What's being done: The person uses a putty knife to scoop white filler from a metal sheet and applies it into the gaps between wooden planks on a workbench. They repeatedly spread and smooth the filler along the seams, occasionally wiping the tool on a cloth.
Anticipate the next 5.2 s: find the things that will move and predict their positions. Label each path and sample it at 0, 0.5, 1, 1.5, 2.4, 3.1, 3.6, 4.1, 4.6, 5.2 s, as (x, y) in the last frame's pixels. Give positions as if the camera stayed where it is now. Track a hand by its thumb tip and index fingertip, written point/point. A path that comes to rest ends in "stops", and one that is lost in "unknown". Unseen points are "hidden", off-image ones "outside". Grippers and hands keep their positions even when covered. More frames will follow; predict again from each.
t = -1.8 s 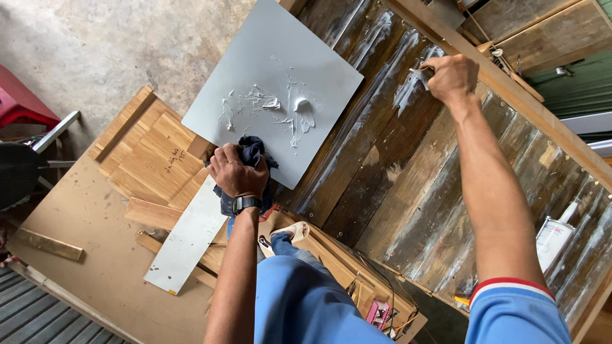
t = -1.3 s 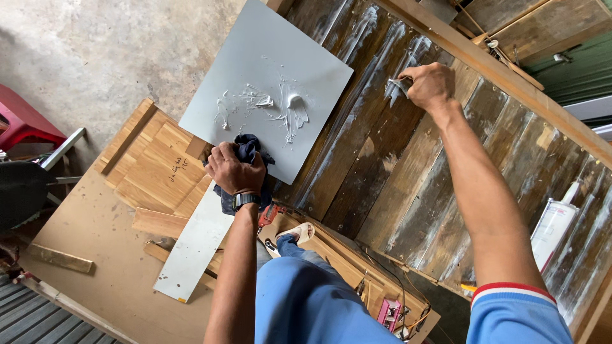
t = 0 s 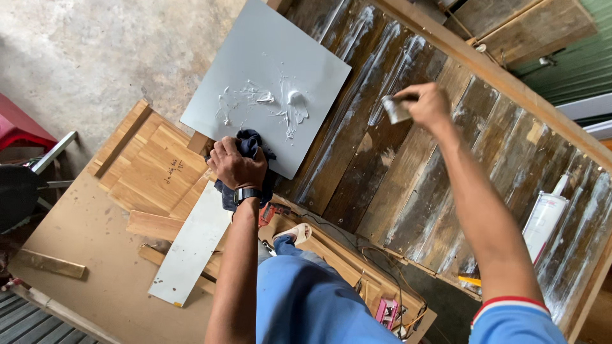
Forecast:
metal putty knife: (397, 107) (380, 114) (371, 133) (363, 135) (378, 125) (364, 141) (373, 130) (370, 141) stops
dark navy cloth: (251, 159) (250, 159) (251, 159) (249, 157) (250, 171) (212, 160) stops
left hand: (253, 151)/(238, 145) (253, 152)/(238, 145) (253, 152)/(238, 145) (253, 151)/(237, 144) (256, 162)/(244, 156) (208, 143)/(199, 140) stops
right hand: (404, 106)/(395, 98) (392, 118)/(377, 117) (376, 128)/(366, 133) (365, 147)/(358, 138) (389, 136)/(375, 122) (369, 145)/(361, 140) (377, 137)/(371, 129) (373, 144)/(372, 141) (363, 147)/(365, 147) (349, 153)/(356, 154)

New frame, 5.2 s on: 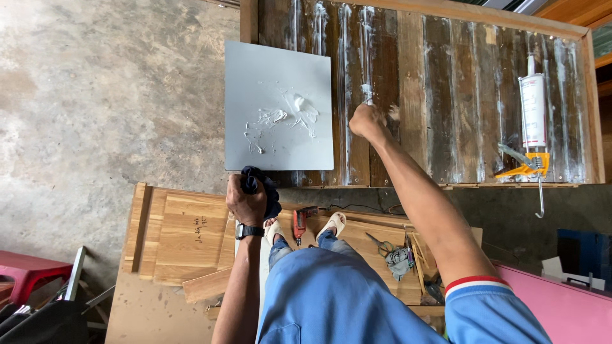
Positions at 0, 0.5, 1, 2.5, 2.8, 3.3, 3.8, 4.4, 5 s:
metal putty knife: (368, 107) (366, 102) (324, 100) (413, 114) (405, 117) (407, 113) (398, 110) (392, 104) (373, 129)
left hand: (253, 179)/(246, 179) (254, 179)/(247, 180) (255, 178)/(245, 169) (251, 179)/(247, 164) (251, 181)/(249, 166) (252, 180)/(249, 165) (252, 181)/(249, 166) (248, 179)/(227, 163) (242, 181)/(231, 177)
right hand: (360, 128)/(365, 126) (363, 111)/(367, 109) (336, 106)/(322, 106) (416, 110)/(418, 104) (410, 112)/(409, 108) (419, 113)/(415, 114) (408, 106)/(405, 106) (398, 108)/(388, 103) (382, 124)/(376, 127)

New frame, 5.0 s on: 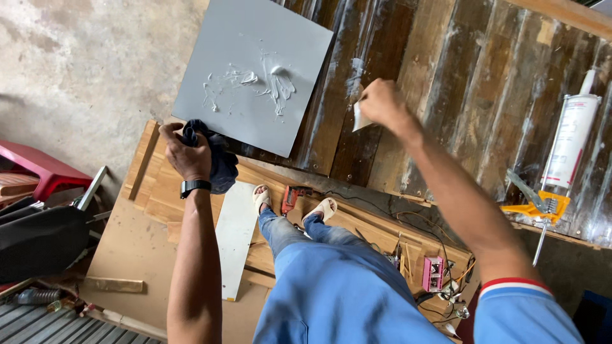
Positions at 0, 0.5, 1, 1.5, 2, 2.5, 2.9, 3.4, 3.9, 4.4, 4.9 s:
metal putty knife: (361, 116) (330, 112) (357, 91) (345, 116) (367, 68) (352, 99) (343, 127) (278, 68) (294, 92) (366, 127) (361, 135)
left hand: (195, 134)/(181, 127) (196, 133)/(182, 125) (202, 135)/(189, 125) (205, 135)/(192, 125) (199, 136)/(190, 128) (201, 136)/(190, 124) (204, 138)/(189, 123) (209, 137)/(200, 121) (208, 137)/(202, 125) (204, 136)/(199, 123) (202, 135)/(199, 123)
right hand: (374, 111)/(367, 115) (325, 124)/(338, 112) (372, 102)/(363, 105) (366, 126)/(349, 123) (374, 63)/(367, 70) (371, 109)/(356, 105) (350, 127)/(342, 126) (295, 64)/(288, 78) (303, 95)/(291, 92) (367, 126)/(374, 115) (364, 139)/(368, 131)

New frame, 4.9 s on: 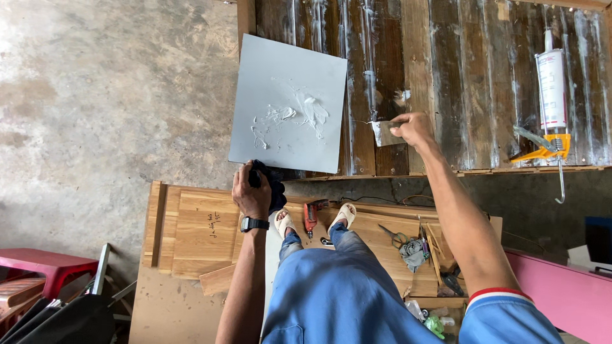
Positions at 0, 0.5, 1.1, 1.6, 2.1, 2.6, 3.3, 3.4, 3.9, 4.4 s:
metal putty knife: (386, 132) (388, 122) (376, 132) (381, 136) (384, 134) (380, 167) (382, 137) (384, 151) (388, 97) (394, 184)
dark navy cloth: (269, 185) (270, 185) (270, 187) (269, 187) (270, 188) (270, 187) (269, 188) (269, 188) (270, 192) (331, 149)
left hand: (257, 171)/(253, 161) (257, 171)/(253, 161) (257, 172)/(253, 163) (256, 171)/(253, 161) (257, 171)/(253, 161) (257, 172)/(254, 162) (257, 172)/(254, 163) (256, 173)/(254, 164) (257, 175)/(255, 166) (301, 100)/(301, 92)
right hand: (391, 135)/(391, 126) (396, 120)/(390, 115) (394, 138)/(378, 139) (392, 142)/(379, 142) (399, 142)/(386, 142) (397, 169)/(388, 175) (397, 145)/(388, 152) (396, 157)/(389, 166) (402, 102)/(384, 99) (412, 181)/(391, 187)

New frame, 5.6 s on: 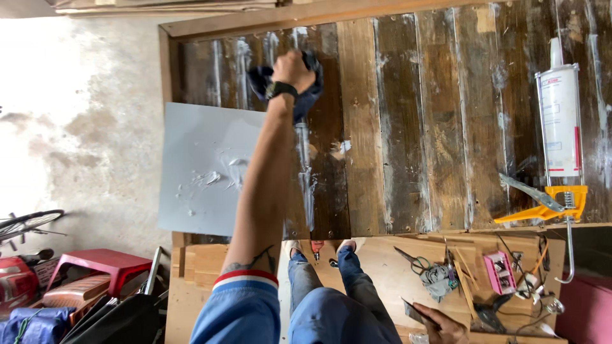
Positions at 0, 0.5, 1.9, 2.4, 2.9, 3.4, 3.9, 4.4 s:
metal putty knife: (416, 312) (408, 281) (327, 86) (327, 89) (339, 91) (329, 94) (316, 86) (320, 82)
dark navy cloth: (287, 83) (294, 147) (179, 243) (177, 242) (177, 240) (180, 238) (186, 240) (186, 238)
left hand: (305, 70)/(300, 63) (316, 141)/(308, 131) (181, 234)/(165, 242) (178, 231)/(164, 240) (179, 233)/(167, 240) (182, 233)/(170, 240) stops
right hand: (424, 317)/(415, 304) (424, 288)/(413, 277) (335, 79)/(326, 77) (330, 85)/(326, 84) (328, 85)/(334, 82) (324, 96)/(333, 96) (321, 94)/(319, 100) (334, 91)/(327, 91)

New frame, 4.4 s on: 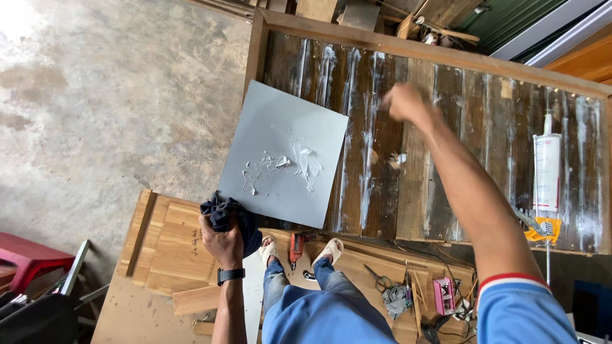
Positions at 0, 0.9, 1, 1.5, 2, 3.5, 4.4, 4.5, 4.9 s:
metal putty knife: (385, 101) (362, 131) (361, 141) (363, 196) (359, 249) (357, 147) (315, 142) (313, 143) (335, 162)
dark navy cloth: (231, 220) (233, 221) (233, 220) (236, 223) (238, 246) (277, 254) (257, 269) (258, 271) (287, 253)
left hand: (231, 212)/(216, 217) (229, 207)/(213, 213) (229, 208)/(214, 214) (229, 207)/(216, 213) (236, 231)/(219, 229) (290, 247)/(268, 213) (280, 256)/(268, 213) (281, 253)/(267, 213) (295, 250)/(268, 212)
right hand: (397, 112)/(389, 110) (372, 134)/(360, 133) (370, 144)/(359, 143) (379, 199)/(364, 203) (368, 251)/(359, 254) (359, 143)/(356, 136) (327, 137)/(311, 142) (327, 137)/(312, 144) (337, 162)/(329, 155)

